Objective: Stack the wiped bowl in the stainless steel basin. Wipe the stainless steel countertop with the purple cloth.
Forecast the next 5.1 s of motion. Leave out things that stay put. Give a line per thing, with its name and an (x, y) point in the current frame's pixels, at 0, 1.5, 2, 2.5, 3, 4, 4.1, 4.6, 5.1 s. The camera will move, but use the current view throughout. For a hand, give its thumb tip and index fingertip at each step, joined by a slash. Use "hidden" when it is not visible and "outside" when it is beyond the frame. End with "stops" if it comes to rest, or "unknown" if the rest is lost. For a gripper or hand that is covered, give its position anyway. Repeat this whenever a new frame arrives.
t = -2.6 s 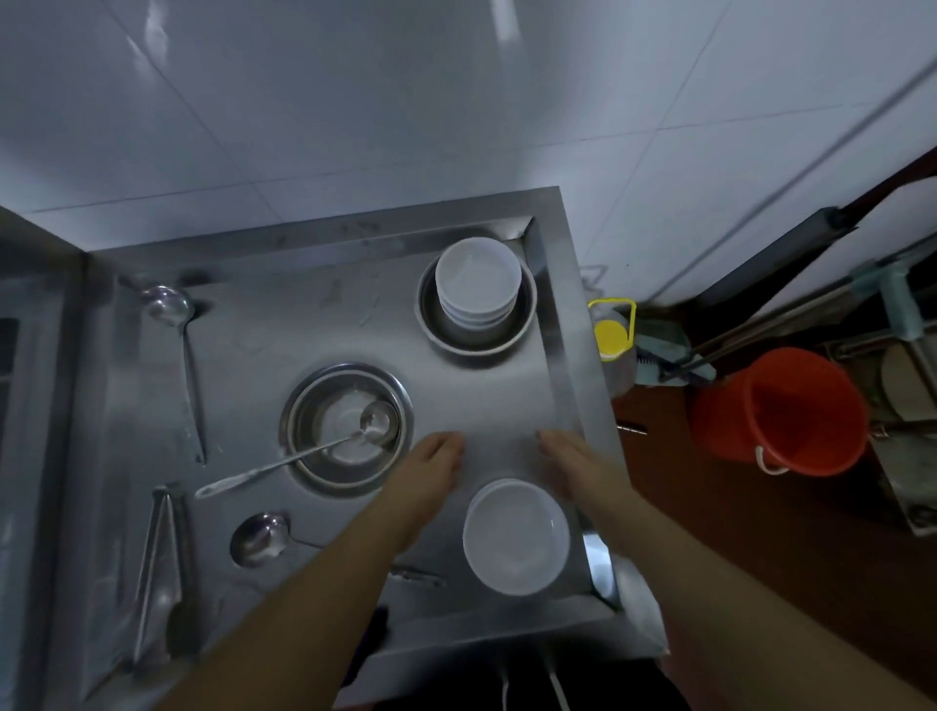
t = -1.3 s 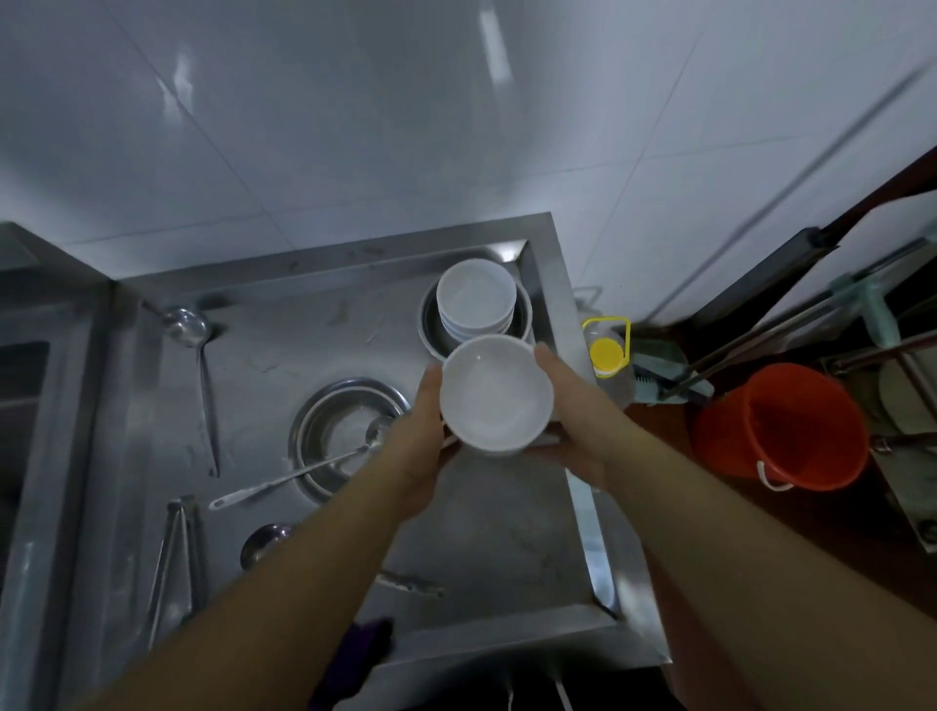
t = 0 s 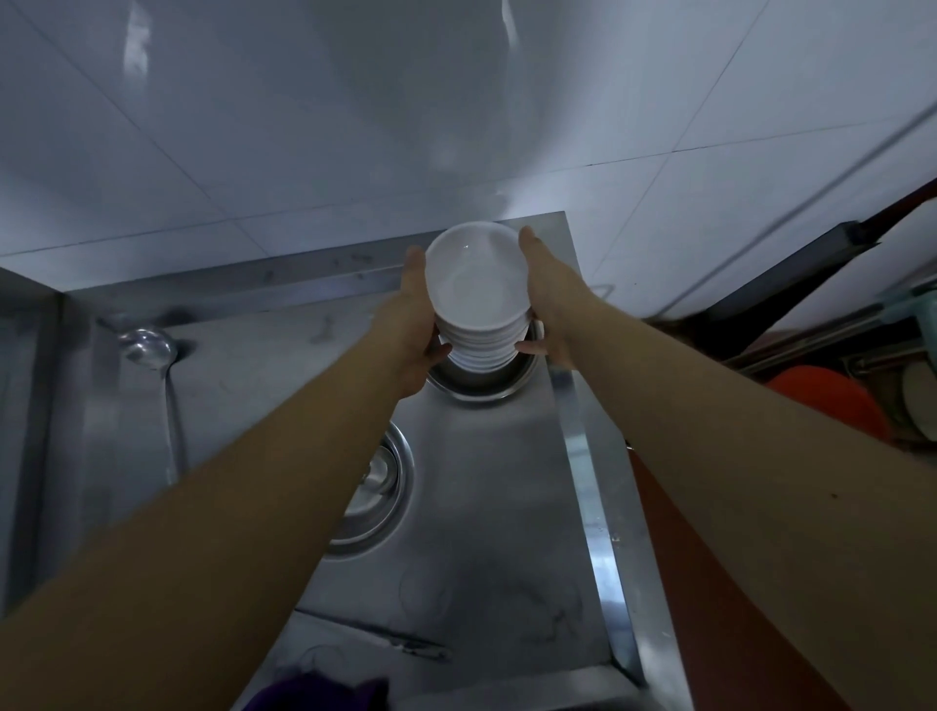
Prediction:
purple cloth: (315, 693) (315, 693) outside outside (465, 710) (572, 596) (577, 607) (415, 593) (564, 633)
steel ladle: (359, 630) (359, 630) (359, 630) (359, 630) (359, 630) (311, 621) (297, 626) (230, 658) (221, 677)
left hand: (424, 245)/(450, 282) outside outside outside outside/(233, 688) (357, 678)/(362, 606) (345, 684)/(349, 612) outside/(285, 640) (311, 706)/(320, 642)
right hand: (520, 227)/(516, 270) outside/(469, 706) outside outside/(251, 688) outside/(413, 672) (512, 603)/(530, 554) (521, 594)/(546, 554) (359, 651)/(352, 598) (500, 634)/(517, 583)

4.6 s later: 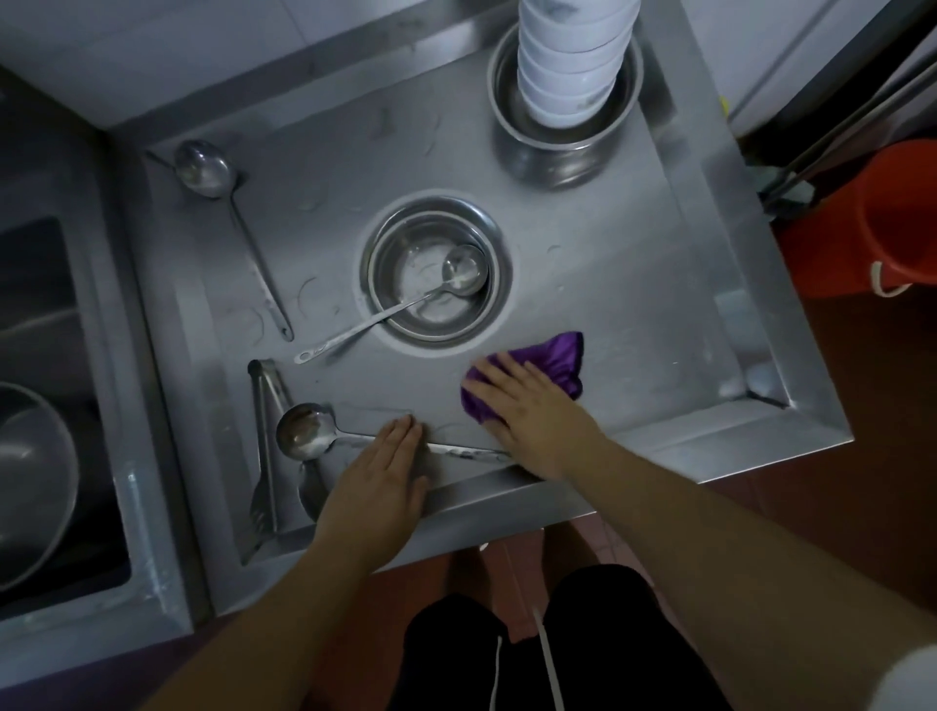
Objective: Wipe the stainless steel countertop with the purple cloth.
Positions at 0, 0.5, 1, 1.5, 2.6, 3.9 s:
purple cloth: (527, 375) (692, 379) (694, 277) (595, 348) (631, 314) (412, 169)
left hand: (424, 474)/(413, 420) (457, 456)/(451, 408) (444, 417)/(430, 375) (464, 375)/(445, 336) (467, 404)/(447, 365) (304, 269)/(292, 239)
right hand: (488, 416)/(470, 376) (628, 382)/(637, 338) (638, 273)/(655, 231) (563, 400)/(539, 361) (574, 326)/(582, 278) (382, 197)/(386, 155)

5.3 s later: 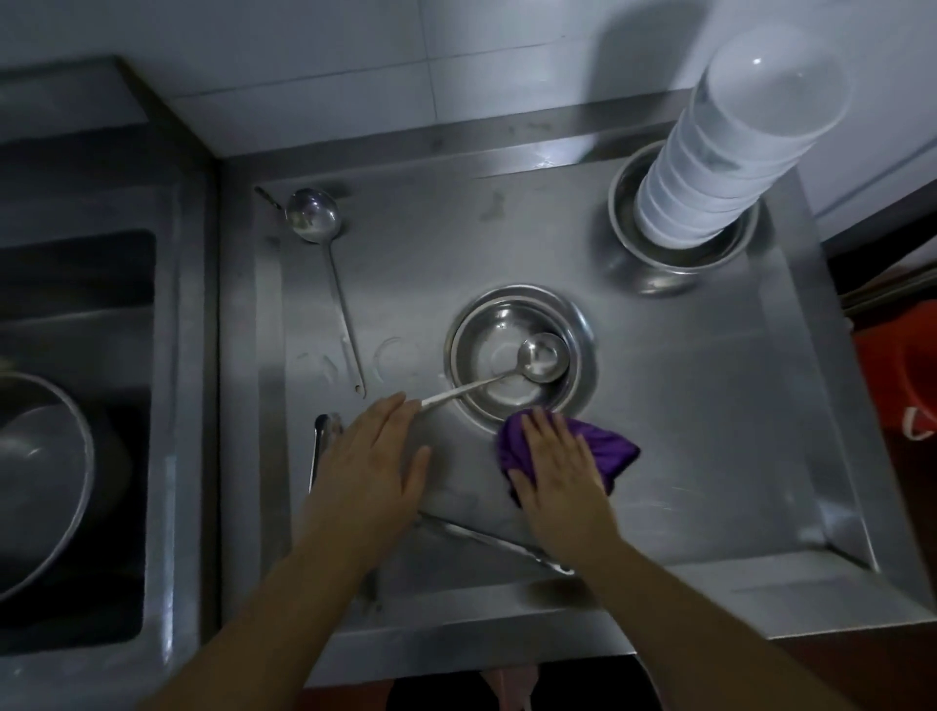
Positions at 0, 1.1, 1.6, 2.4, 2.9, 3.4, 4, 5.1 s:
purple cloth: (568, 452) (512, 455) stops
steel ladle: (468, 532) (427, 517) (492, 466) (563, 463) (656, 435) (702, 422) (695, 407) (695, 407)
steel ladle: (486, 381) (486, 381) (437, 400) (480, 396) (485, 394) (582, 421) (676, 436) (693, 412)
left hand: (422, 448)/(412, 403) (344, 549)/(342, 504) (371, 407)/(371, 373) (428, 431)/(437, 430) (454, 495)/(473, 487) (577, 527)/(595, 515) (682, 551)/(730, 549) (729, 518)/(737, 507)
right hand: (516, 464)/(530, 418) (495, 555)/(476, 522) (515, 524)/(505, 537) (556, 502)/(546, 500) (660, 480)/(648, 486) (720, 461)/(711, 469) (711, 446)/(696, 459) (720, 452)/(718, 442)

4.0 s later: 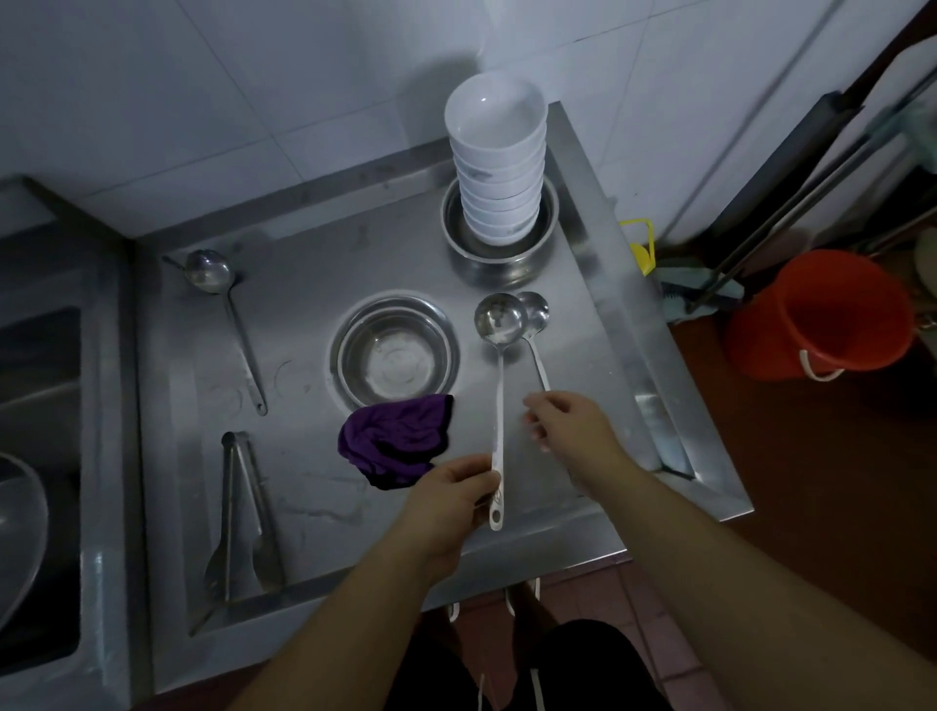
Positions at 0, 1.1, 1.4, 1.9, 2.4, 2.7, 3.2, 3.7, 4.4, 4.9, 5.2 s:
steel ladle: (501, 393) (540, 376) stops
steel ladle: (236, 323) (236, 323) (236, 323) (236, 323) (236, 323) (236, 323) (232, 322) (240, 335) (459, 392) (539, 382) (540, 377)
left hand: (499, 481)/(515, 465) (566, 456)/(564, 444) (561, 461)/(568, 448) (432, 469)/(434, 453) (218, 462)/(231, 453) (190, 421)/(195, 408) (183, 403)/(192, 388) (190, 398)/(201, 385) (347, 438)/(346, 444) (424, 466)/(423, 455) (410, 496)/(412, 476)
right hand: (532, 396)/(525, 410) (556, 403)/(551, 395) (561, 409)/(555, 402) (485, 424)/(483, 419) (283, 391)/(288, 391) (243, 358)/(254, 360) (239, 338)/(241, 343) (242, 352)/(228, 352) (466, 417)/(452, 419) (551, 408)/(544, 410) (548, 398)/(550, 397)

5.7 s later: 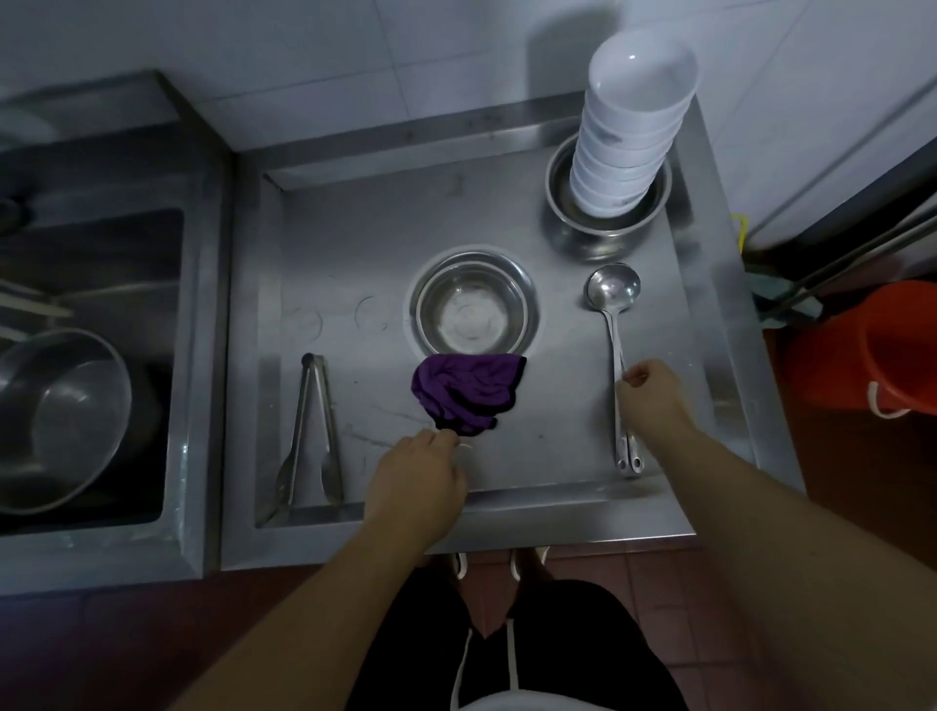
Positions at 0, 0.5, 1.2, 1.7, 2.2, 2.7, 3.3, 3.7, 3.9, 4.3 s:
purple cloth: (467, 390) (467, 390) (467, 390) (467, 390) (467, 390) (467, 390) (461, 389) (484, 388) (540, 409) (374, 467)
steel tongs: (310, 431) (310, 431) (302, 446) (321, 436) (533, 376) (613, 389) (617, 408) stops
left hand: (452, 458)/(453, 436) (312, 449)/(317, 439) (222, 466)/(228, 460) (230, 466)/(242, 451) (352, 440)/(359, 422) (423, 459)/(427, 438) (419, 463)/(419, 443) (341, 438)/(343, 425) (323, 440)/(325, 426) (288, 427)/(292, 417)
right hand: (621, 385)/(623, 382) (395, 398)/(390, 383) (285, 411)/(291, 415) (343, 407)/(335, 400) (529, 422)/(569, 415) (602, 425)/(644, 428) (484, 405)/(499, 370) (436, 402)/(432, 363) (491, 402)/(509, 366) (321, 491)/(318, 448)

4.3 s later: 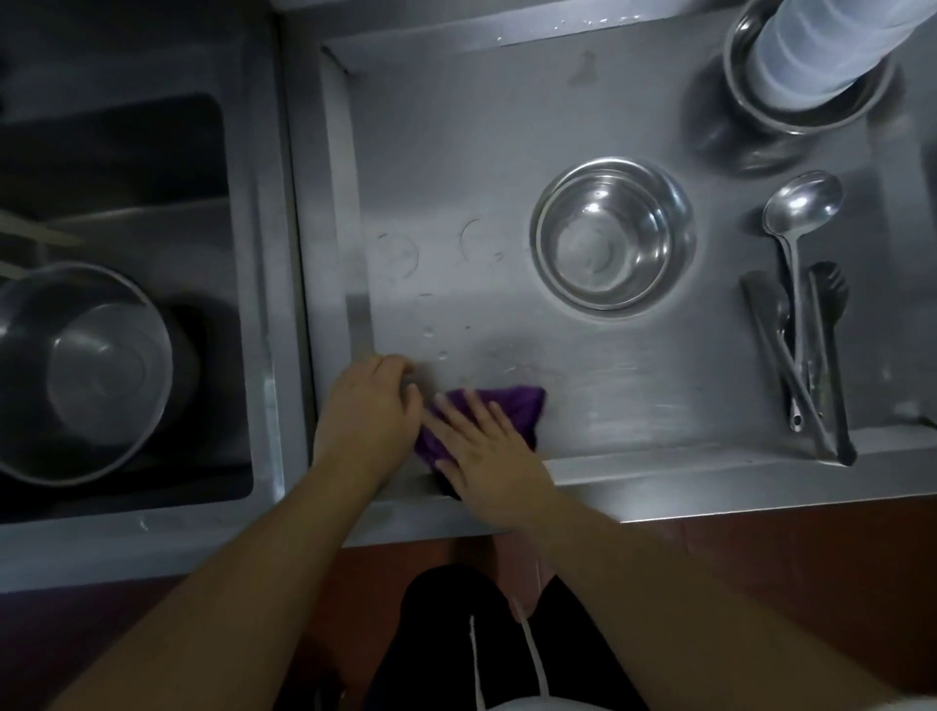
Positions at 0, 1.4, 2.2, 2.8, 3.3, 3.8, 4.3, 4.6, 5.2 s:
purple cloth: (480, 425) (412, 421) (491, 323) (467, 123) (457, 216) (554, 69) (393, 169) (459, 349) (489, 420)
left hand: (409, 386)/(407, 372) (296, 391)/(309, 362) (365, 345)/(364, 323) (352, 269)/(342, 250) (389, 247)/(375, 232) (379, 271)/(369, 261) (361, 240)/(357, 225) (353, 266)/(355, 241) (353, 374)/(357, 346)
right hand: (443, 458)/(431, 408) (377, 463)/(357, 412) (456, 350)/(446, 302) (422, 133)/(426, 88) (433, 247)/(410, 202) (505, 39)/(563, 9) (348, 187)/(348, 142) (455, 399)/(419, 367) (455, 467)/(439, 416)

